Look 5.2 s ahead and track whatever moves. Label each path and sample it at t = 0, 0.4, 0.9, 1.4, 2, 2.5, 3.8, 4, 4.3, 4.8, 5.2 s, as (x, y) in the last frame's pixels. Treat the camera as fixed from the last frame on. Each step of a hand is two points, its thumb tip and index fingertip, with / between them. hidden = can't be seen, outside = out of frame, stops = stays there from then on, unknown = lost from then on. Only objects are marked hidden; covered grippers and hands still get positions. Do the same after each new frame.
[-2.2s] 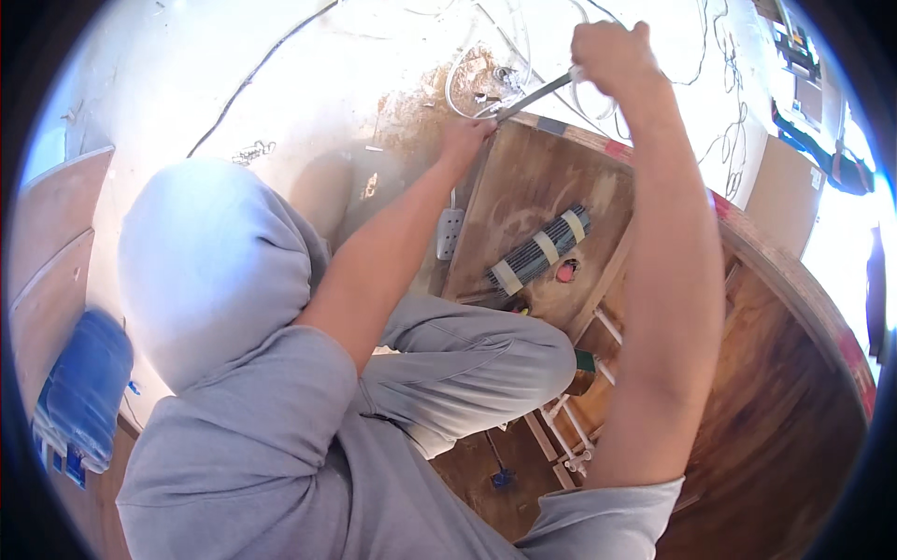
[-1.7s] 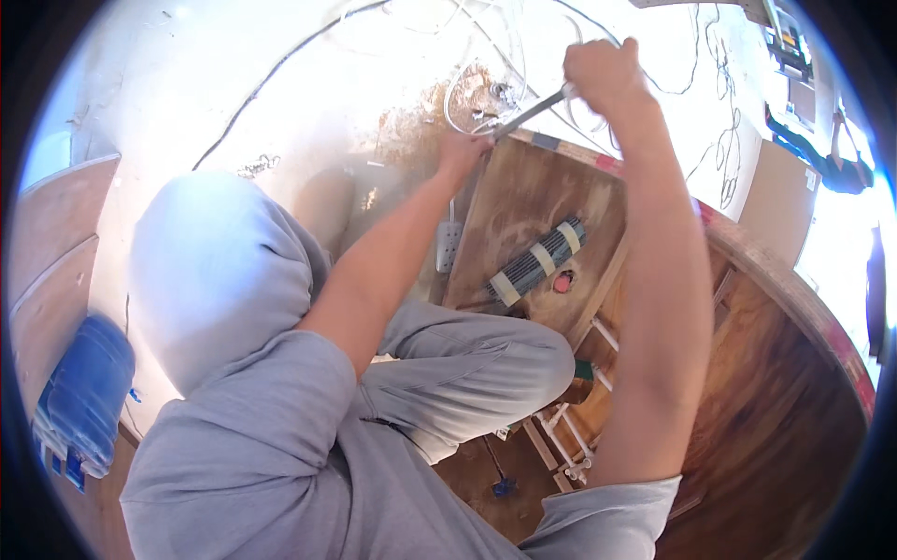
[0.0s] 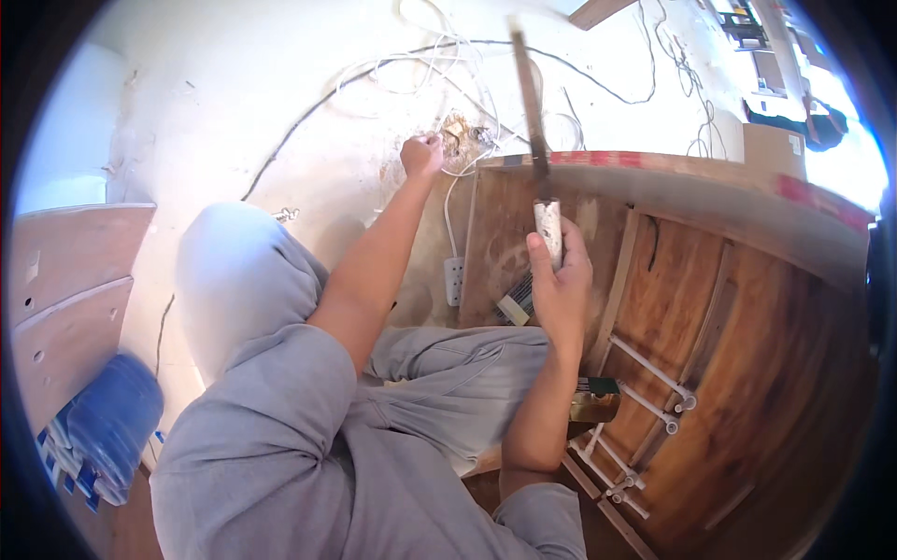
long metal file with white handle: (541, 165) (502, 162) (491, 155) (471, 185) (478, 224) (471, 218) (490, 199) (528, 224) (505, 188) (558, 190) (587, 176)
left hand: (432, 132)/(427, 135) (416, 136)/(415, 136) (439, 181)/(442, 179) (405, 138)/(408, 134) (471, 138)/(471, 130) (468, 138)/(464, 131) (490, 110)/(482, 109) (525, 112)/(516, 111) (507, 95)/(498, 88) (592, 80)/(576, 64) (626, 69)/(609, 46)
right hand: (534, 226)/(548, 207) (533, 196)/(537, 181) (508, 129)/(509, 132) (493, 214)/(500, 198) (474, 267)/(490, 244) (468, 254)/(482, 234) (491, 250)/(508, 226) (514, 271)/(532, 247) (506, 240)/(524, 214) (553, 265)/(573, 234) (581, 268)/(601, 236)

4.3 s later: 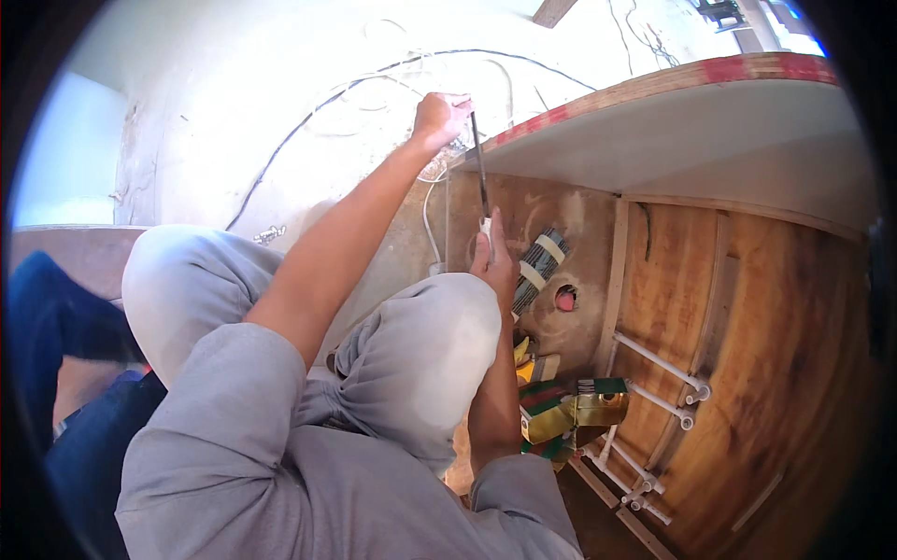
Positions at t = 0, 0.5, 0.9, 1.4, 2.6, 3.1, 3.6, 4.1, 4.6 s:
long metal file with white handle: (482, 189) (521, 179) (541, 158) (626, 196) (469, 195) (464, 229) (448, 215) (453, 219) (462, 227)
left hand: (478, 102)/(472, 97) (540, 70)/(529, 60) (565, 50)/(552, 36) (677, 42)/(652, 10) (469, 118)/(460, 106) (459, 153)/(451, 141) (449, 153)/(441, 143) (451, 160)/(444, 149) (454, 156)/(448, 139)
right hand: (486, 238)/(503, 213) (523, 253)/(543, 222) (545, 249)/(566, 217) (594, 296)/(624, 258) (464, 242)/(478, 220) (459, 254)/(472, 232) (452, 252)/(464, 233) (453, 252)/(465, 234) (456, 267)/(468, 247)

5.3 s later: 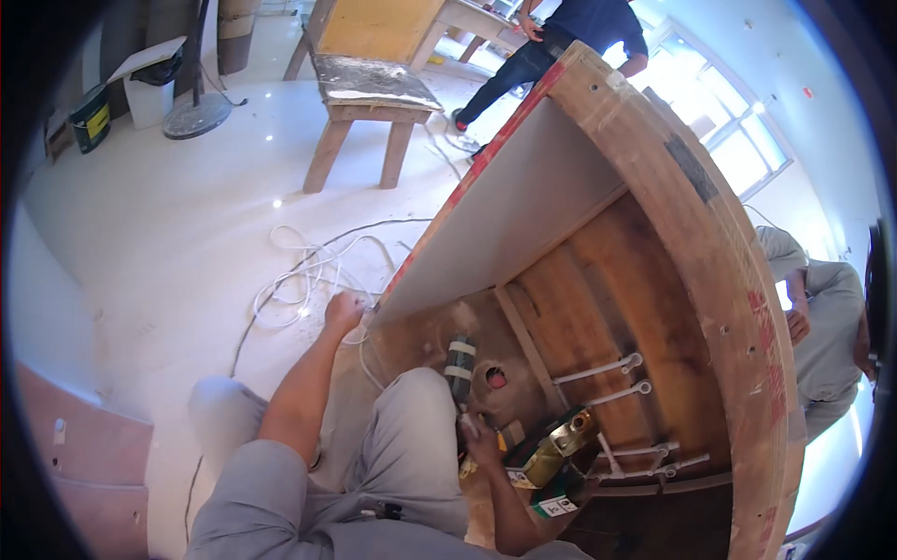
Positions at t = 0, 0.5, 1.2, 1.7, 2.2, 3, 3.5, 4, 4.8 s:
long metal file with white handle: (464, 410) (489, 309) (479, 315) (437, 314) (490, 316) (493, 316) (478, 310) (451, 313) (521, 196)
left hand: (358, 298)/(354, 302) (458, 198)/(443, 189) (414, 189)/(401, 194) (441, 198)/(428, 180) (445, 216)/(429, 213) (364, 315)/(356, 310) (353, 321)/(349, 317) (402, 218)/(397, 201) (519, 62)/(516, 55)
right hand: (463, 424)/(468, 413) (463, 358)/(457, 357) (457, 362)/(454, 363) (433, 366)/(431, 361) (470, 362)/(459, 362) (472, 362)/(458, 363) (466, 357)/(454, 358) (443, 371)/(443, 361) (535, 280)/(549, 244)

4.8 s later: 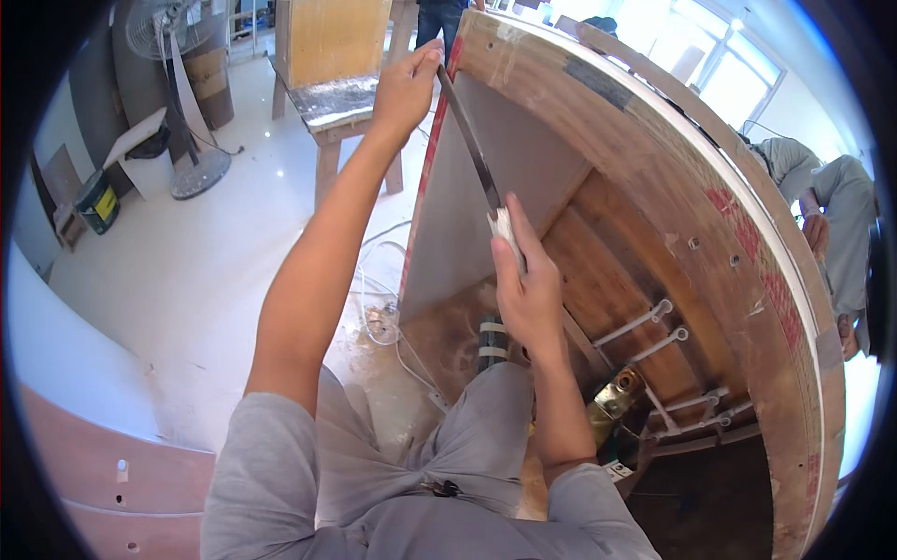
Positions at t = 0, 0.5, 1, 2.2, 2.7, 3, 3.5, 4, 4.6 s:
long metal file with white handle: (481, 168) (488, 164) (443, 201) (396, 306) (393, 301) (385, 292) (412, 286) (444, 308) (462, 287)
yellow cloth: (529, 419) (529, 419) (529, 419) (529, 419) (529, 419) (529, 419) (529, 419) (537, 433) (447, 277)
left hand: (445, 47)/(446, 41) (445, 41)/(449, 38) (388, 97)/(400, 102) (364, 234)/(361, 244) (382, 270)/(364, 282) (400, 306)/(382, 317) (407, 309)/(402, 319) (418, 334)/(418, 323) (426, 329)/(416, 321)
right hand: (508, 242)/(519, 206) (514, 231)/(522, 197) (476, 259)/(471, 239) (426, 335)/(399, 344) (393, 331)/(388, 326) (383, 335)/(387, 321) (436, 344)/(443, 319) (530, 419)/(536, 411) (451, 300)/(449, 279)

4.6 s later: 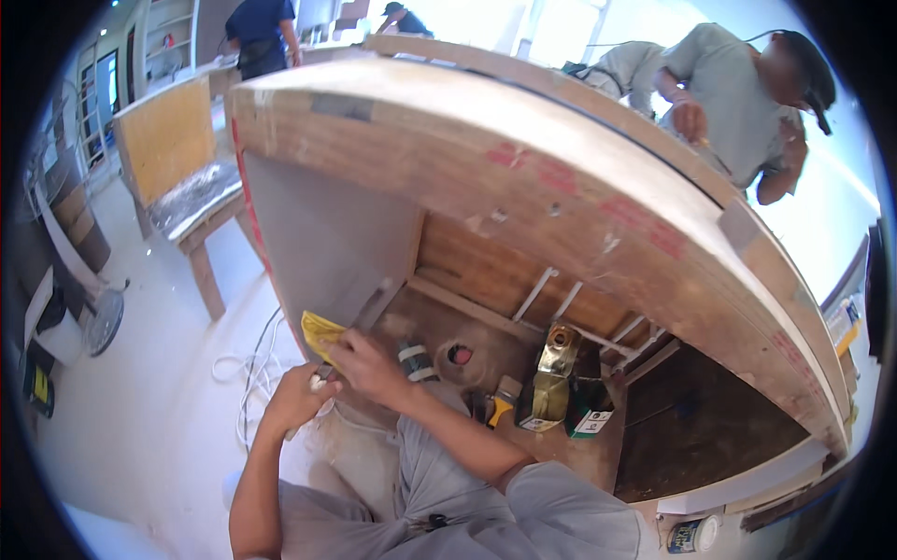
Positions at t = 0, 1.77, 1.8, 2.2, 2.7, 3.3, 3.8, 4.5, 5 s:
long metal file with white handle: (350, 333) (324, 318) (325, 317) (328, 322) (334, 317) (321, 317) (324, 326) stops
yellow cloth: (324, 336) (316, 324) (315, 329) (323, 345) (326, 334) (431, 289) (342, 297) (330, 344) (494, 402)
left hand: (337, 387)/(326, 383) (321, 364)/(308, 367) (320, 364)/(308, 367) (317, 366)/(308, 365) (321, 363)/(307, 380) (303, 365)/(291, 339) (306, 371)/(294, 343) (320, 369)/(306, 357) (314, 365)/(309, 362)
right hand: (344, 351)/(332, 333) (346, 318)/(334, 293) (341, 332)/(325, 309) (352, 336)/(321, 322) (354, 337)/(327, 314) (427, 271)/(425, 250) (369, 326)/(336, 299) (359, 347)/(329, 328) (492, 385)/(496, 376)

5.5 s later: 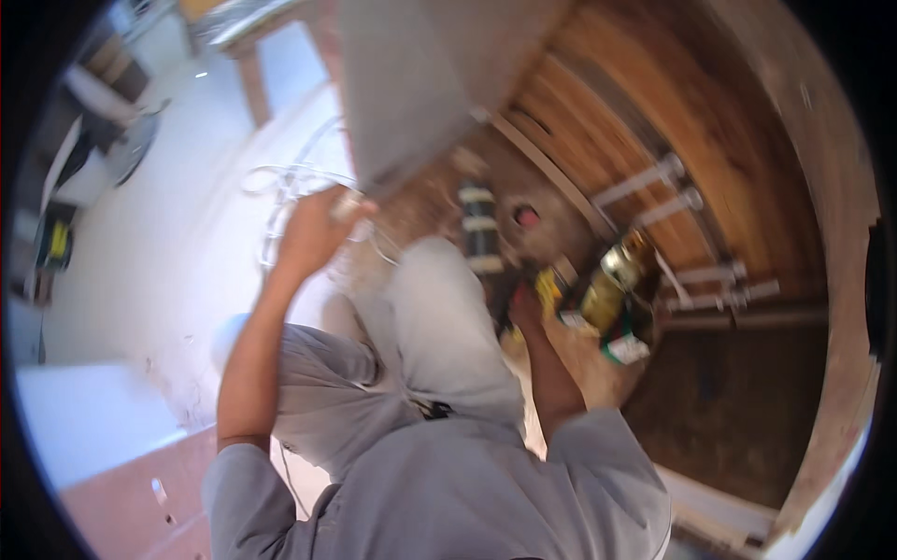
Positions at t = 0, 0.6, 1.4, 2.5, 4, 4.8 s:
long metal file with white handle: (392, 175) (344, 175) (425, 166) outside outside (357, 62)
left hand: (372, 203)/(350, 192) (328, 208)/(320, 193) (392, 207)/(393, 241) unknown
right hand: (512, 299)/(524, 275) (514, 297)/(535, 281) (429, 166)/(408, 145) (493, 71)/(499, 13) (444, 73)/(443, 23) (410, 118)/(404, 72)

